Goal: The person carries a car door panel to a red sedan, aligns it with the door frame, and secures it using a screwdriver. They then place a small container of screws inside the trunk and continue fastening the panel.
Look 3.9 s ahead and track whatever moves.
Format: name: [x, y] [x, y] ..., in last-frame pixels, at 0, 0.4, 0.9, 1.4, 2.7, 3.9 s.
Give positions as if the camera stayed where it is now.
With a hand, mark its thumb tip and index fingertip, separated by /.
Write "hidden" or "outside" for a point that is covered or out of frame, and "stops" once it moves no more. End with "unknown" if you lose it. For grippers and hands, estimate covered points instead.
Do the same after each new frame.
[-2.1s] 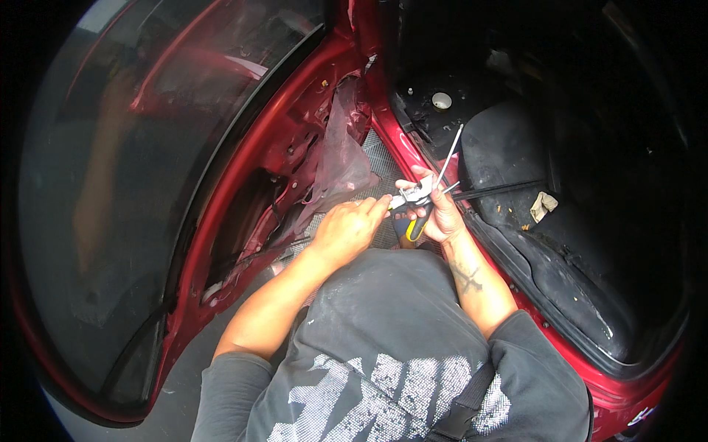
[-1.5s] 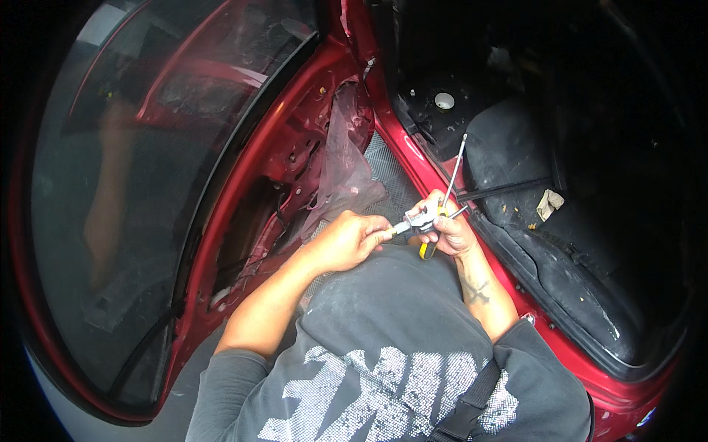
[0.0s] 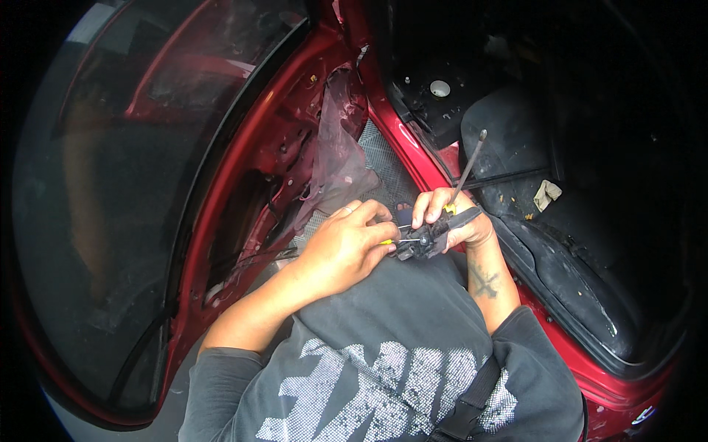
yellow and black screwdriver: [450, 206] [427, 193] [433, 184] [435, 193] [392, 249] [397, 295]
inner door handle assembly: [426, 240] [416, 234] [425, 228] [416, 234] [358, 271] [386, 301]
door cable with yellow end: [387, 241] [392, 227] [364, 218] [379, 220] [340, 115] [340, 115]
door cable with blue end: hidden hidden [387, 228] hidden [342, 164] [342, 164]
left hand: [388, 247]/[396, 232] [374, 234]/[391, 224] [363, 222]/[370, 212] [388, 222]/[386, 221] [366, 295]/[354, 248] [396, 327]/[372, 313]
right hand: [446, 252]/[431, 221] [434, 233]/[408, 211] [445, 218]/[417, 201] [449, 238]/[421, 213] [372, 269]/[371, 250] [376, 291]/[379, 295]

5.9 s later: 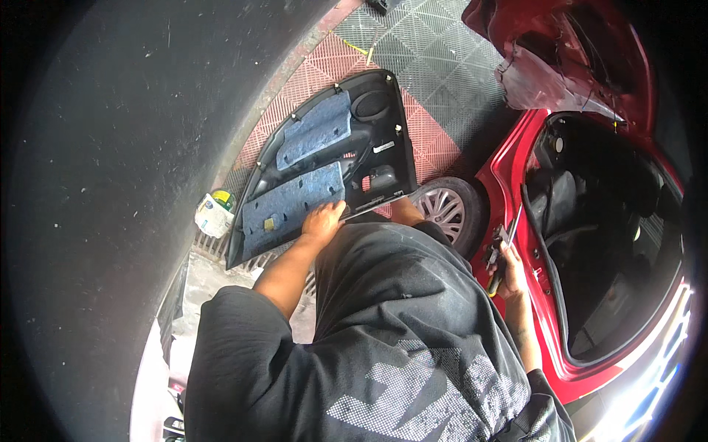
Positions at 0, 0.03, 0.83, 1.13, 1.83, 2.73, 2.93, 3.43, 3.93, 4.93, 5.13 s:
yellow and black screwdriver: [504, 256] [504, 257] [512, 275] [480, 256] [434, 245] [501, 306] [504, 303] [497, 283] [476, 274] [476, 377] [474, 408]
inner door handle assembly: [497, 249] [497, 249] [506, 271] [473, 252] [425, 243] [493, 304] [496, 302] [490, 283] [472, 275] [475, 372] [473, 405]
black door panel with blue felt padding: [326, 166] [327, 164] [369, 220] [373, 219] [400, 233] [471, 273] [502, 292] [556, 285] [534, 236] [562, 302] [579, 339]
left hand: [341, 222]/[339, 207] [341, 222]/[338, 207] [381, 251]/[383, 241] [372, 246]/[373, 240] [366, 280]/[366, 265] [447, 245]/[420, 218] [504, 244]/[478, 218] [596, 250]/[577, 231] [613, 221]/[594, 187] [609, 257]/[596, 253] [622, 312]/[612, 310]
right hand: [503, 243]/[498, 240] [503, 244]/[498, 242] [520, 281]/[518, 246] [481, 244]/[477, 241] [434, 238]/[427, 234] [498, 309]/[498, 298] [500, 307]/[499, 293] [492, 289]/[492, 271] [474, 281]/[474, 262] [466, 384]/[478, 365] [466, 418]/[477, 395]

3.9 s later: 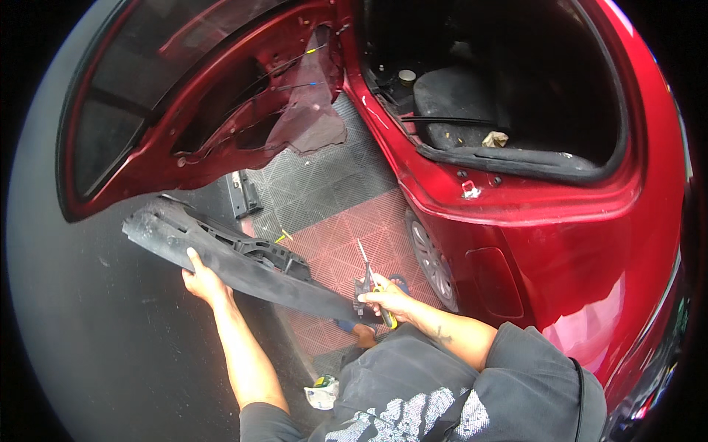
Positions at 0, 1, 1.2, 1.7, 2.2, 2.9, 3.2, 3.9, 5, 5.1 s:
yellow and black screwdriver: [376, 287] [358, 388] [352, 429] [378, 372] [406, 298] [482, 194] [447, 139] [418, 290] [361, 288] [358, 290]
inner door handle assembly: [364, 294] [343, 380] [333, 419] [351, 360] [389, 287] [469, 179] [440, 124] [496, 100] [558, 127] [563, 132]
black door panel with blue felt padding: [249, 265] [292, 255] [312, 247] [430, 162] [452, 142] [468, 123] [468, 123] [468, 123] [468, 157] [466, 159]
left hand: [190, 247]/[195, 249] [267, 171]/[281, 182] [305, 105]/[321, 128] outside/[502, 22] [580, 101]/[573, 116] [475, 148]/[481, 155] [414, 112]/[466, 123] [493, 88]/[509, 105] [562, 133]/[555, 121] [563, 139]/[556, 122]
right hand: [359, 298]/[361, 283] [324, 394]/[354, 372] [308, 429]/[347, 409] [322, 380]/[370, 346] [347, 275]/[417, 292] [437, 163]/[501, 193] [423, 115]/[470, 139] [423, 253]/[447, 287] [361, 257]/[381, 287] [360, 259]/[379, 289]

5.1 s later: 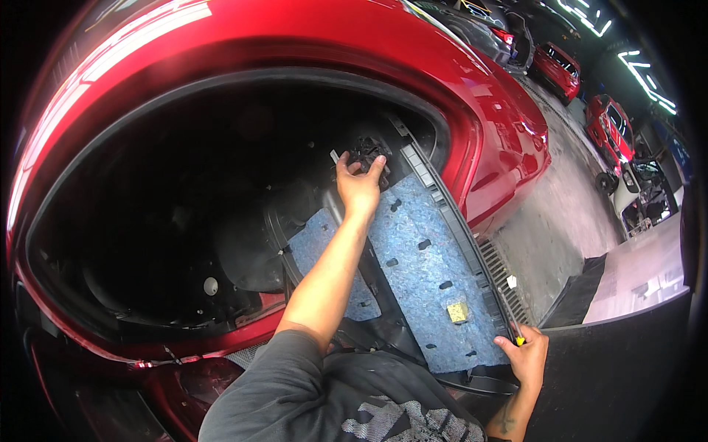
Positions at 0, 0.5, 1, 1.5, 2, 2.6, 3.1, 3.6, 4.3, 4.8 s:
yellow and black screwdriver: [519, 338] [518, 337] [521, 337] [519, 337] [522, 336] [524, 335] [534, 319] [532, 313] [457, 311] [372, 333]
black door panel with blue felt padding: [393, 263] [388, 259] [387, 258] [382, 258] [388, 261] [391, 260] [405, 256] [405, 257] [402, 249] [396, 245]
left hand: [381, 159]/[345, 156] [383, 158]/[350, 152] [385, 160]/[351, 151] [357, 175]/[345, 162] [374, 181]/[368, 170] [338, 260]/[322, 245] [330, 324]/[328, 326] [334, 332]/[317, 332] [268, 328]/[272, 329] [250, 307]/[250, 308]
right hand: [496, 343]/[513, 325] [497, 341]/[514, 326] [500, 342]/[516, 327] [500, 341]/[515, 326] [503, 338]/[517, 313] [505, 331]/[519, 310] [517, 315]/[528, 295] [515, 310]/[525, 286] [443, 310]/[450, 290] [368, 347]/[373, 342]

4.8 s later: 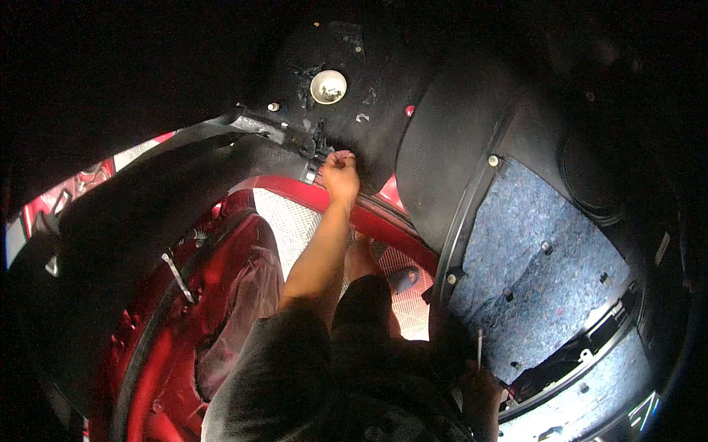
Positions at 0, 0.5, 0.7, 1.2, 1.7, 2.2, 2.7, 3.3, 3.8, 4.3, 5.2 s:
yellow and black screwdriver: [479, 365] [493, 333] [496, 333] [487, 335] [484, 335] hidden hidden hidden [495, 209] [463, 29] [468, 26]
black plastic bag with yellow label: [321, 144] [321, 144] [321, 144] [321, 144] [321, 144] [321, 144] [321, 144] [321, 144] [321, 144] [311, 147] [312, 194]
left hand: [351, 156]/[349, 156] [337, 112]/[335, 112] [332, 116]/[327, 116] [329, 112]/[326, 117] [334, 115]/[336, 114] [332, 117]/[334, 114] [329, 111]/[332, 113] [341, 134]/[335, 131] [348, 143]/[347, 140] [333, 161]/[322, 153] [341, 164]/[330, 148]
right hand: [464, 377]/[470, 371] [473, 352]/[476, 340] [478, 349]/[478, 339] [472, 346]/[472, 339] [467, 350]/[466, 345] [464, 353]/[463, 350] [464, 352]/[464, 347] [465, 352]/[466, 344] [477, 229]/[505, 198] [460, 48]/[474, 30] [469, 46]/[489, 37]

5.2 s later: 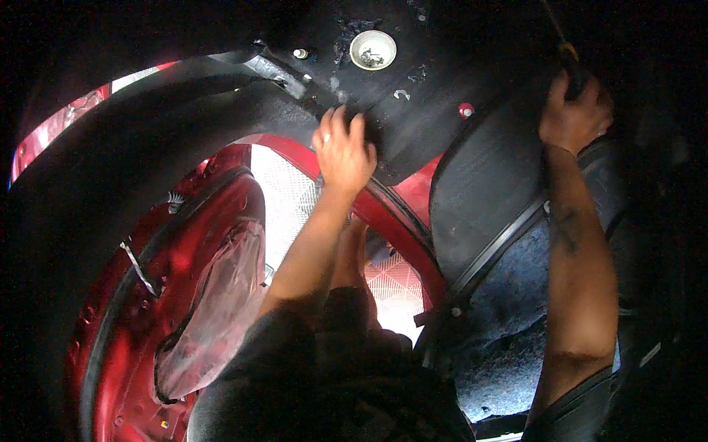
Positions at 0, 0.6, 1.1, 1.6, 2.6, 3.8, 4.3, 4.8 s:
yellow and black screwdriver: [568, 52] [560, 50] [486, 82] outside outside stops
black plastic bag with yellow label: [323, 177] [368, 138] [374, 315] outside hidden hidden hidden hidden
left hand: [363, 142]/[356, 121] [361, 108]/[367, 109] [367, 176]/[367, 165] [407, 430]/[407, 431] unknown
right hand: [561, 72]/[584, 74] [554, 70]/[577, 69] [480, 111]/[507, 103] outside outside outside outside outside

